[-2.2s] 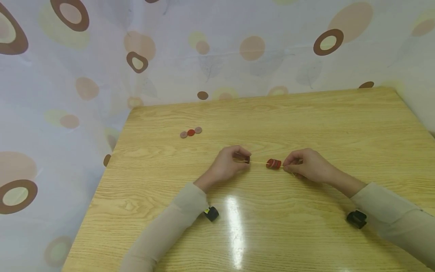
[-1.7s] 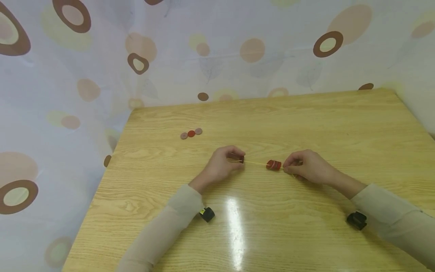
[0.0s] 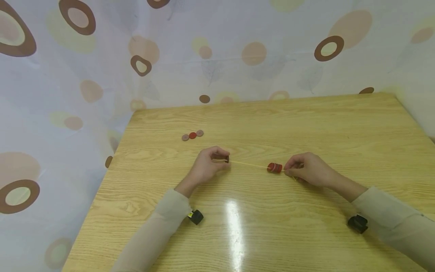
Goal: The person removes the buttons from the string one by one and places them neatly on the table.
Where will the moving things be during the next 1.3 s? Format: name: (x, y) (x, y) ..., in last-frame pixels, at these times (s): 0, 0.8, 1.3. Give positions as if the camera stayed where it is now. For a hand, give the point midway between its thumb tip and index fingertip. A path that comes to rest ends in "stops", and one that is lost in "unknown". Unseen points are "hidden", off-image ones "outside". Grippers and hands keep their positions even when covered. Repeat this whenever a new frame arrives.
dark brown button: (227, 159) (220, 159) (217, 159)
left hand: (234, 159) (228, 159) (224, 159)

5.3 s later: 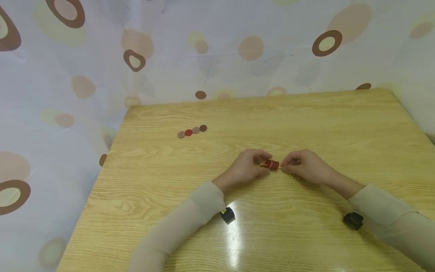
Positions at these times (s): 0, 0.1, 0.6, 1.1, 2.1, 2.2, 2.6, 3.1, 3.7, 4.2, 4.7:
red button: (268, 164) (268, 164) (268, 164) (265, 163) (260, 164) (260, 164) (259, 164) (257, 165) (253, 165) (251, 164) (249, 164)
left hand: (274, 163) (273, 164) (274, 164) (272, 164) (267, 165) (266, 165) (265, 164) (263, 164) (259, 165) (257, 165) (255, 165)

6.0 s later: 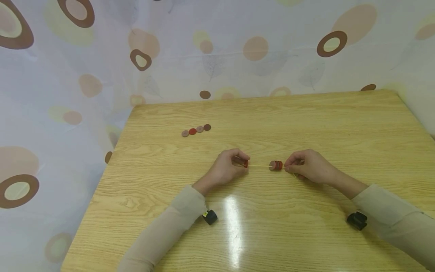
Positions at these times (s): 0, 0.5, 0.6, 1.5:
red button: (246, 164) (243, 164) (242, 164) (237, 162)
left hand: (253, 164) (250, 164) (249, 164) (244, 163)

